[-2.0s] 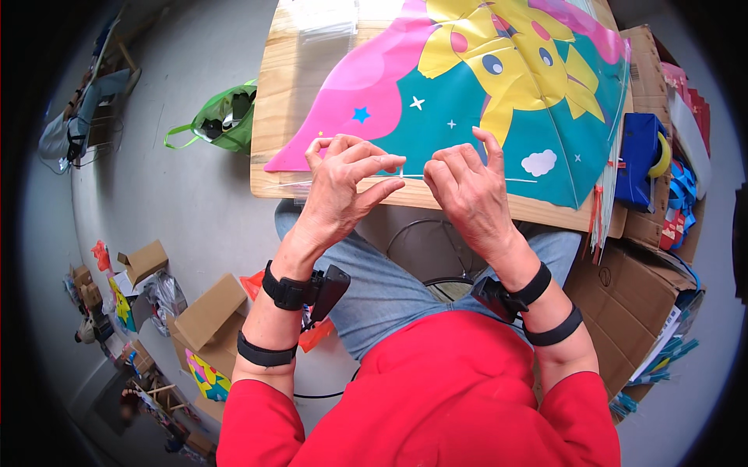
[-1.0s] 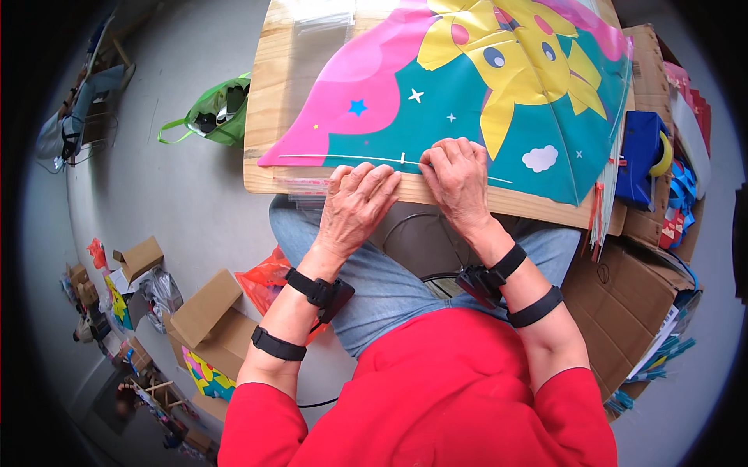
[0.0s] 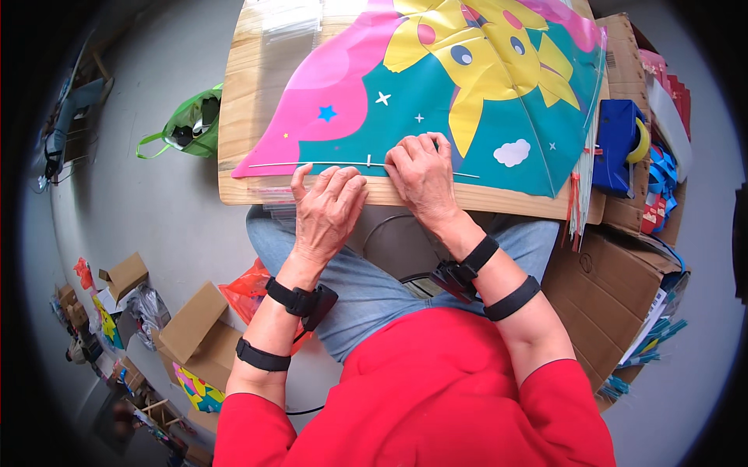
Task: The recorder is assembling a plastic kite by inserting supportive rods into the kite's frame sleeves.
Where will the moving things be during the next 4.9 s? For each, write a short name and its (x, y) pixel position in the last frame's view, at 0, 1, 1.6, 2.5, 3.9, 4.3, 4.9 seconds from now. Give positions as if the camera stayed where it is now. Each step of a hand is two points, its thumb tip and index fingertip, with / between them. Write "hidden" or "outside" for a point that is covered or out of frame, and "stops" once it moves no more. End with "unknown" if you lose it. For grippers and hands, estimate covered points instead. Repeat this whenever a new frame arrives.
left hand: (363, 191)/(364, 181) (368, 173)/(372, 149) (366, 169)/(365, 156) (366, 169)/(366, 157) (365, 174)/(368, 153) (364, 177)/(364, 147) (364, 179)/(364, 145)

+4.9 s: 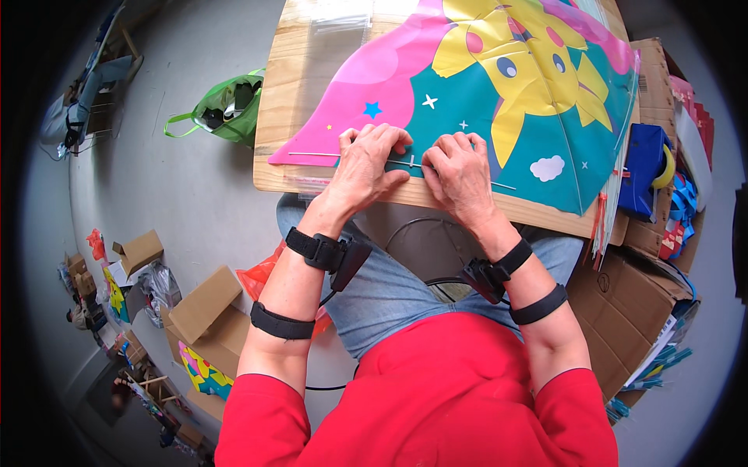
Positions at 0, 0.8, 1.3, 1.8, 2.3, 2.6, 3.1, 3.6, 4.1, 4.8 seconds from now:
left hand: (402, 178)/(406, 145) (401, 177)/(407, 146) (392, 181)/(397, 146) (350, 169)/(339, 138) (325, 174)/(324, 147) (326, 174)/(327, 148) (326, 176)/(331, 148) (353, 196)/(363, 170) (523, 256)/(539, 251) (514, 267)/(522, 261)
right hand: (426, 164)/(431, 163) (423, 170)/(429, 158) (489, 223)/(498, 215) (514, 189)/(523, 182) (511, 191)/(520, 183) (513, 189)/(521, 182) (514, 188)/(521, 181) (609, 211)/(609, 208) (587, 189)/(584, 189) (585, 187)/(579, 192)

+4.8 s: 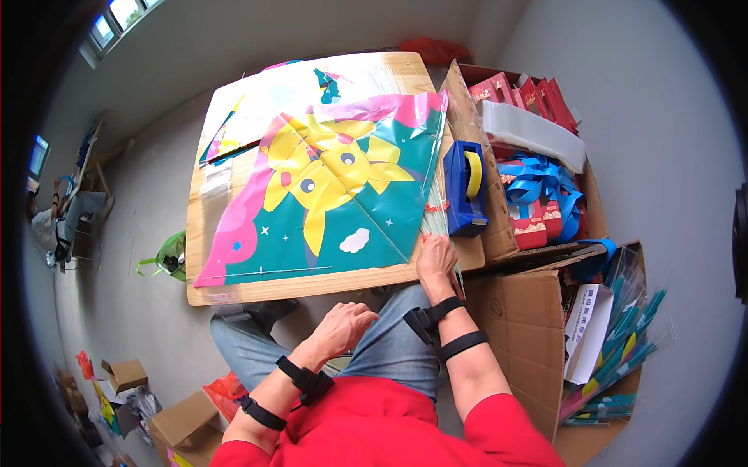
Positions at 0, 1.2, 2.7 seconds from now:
left hand: (367, 328)/(376, 321) (367, 315)/(376, 290) (450, 361)/(448, 363)
right hand: (428, 238)/(429, 245) (422, 230)/(423, 236) (441, 401)/(437, 400)

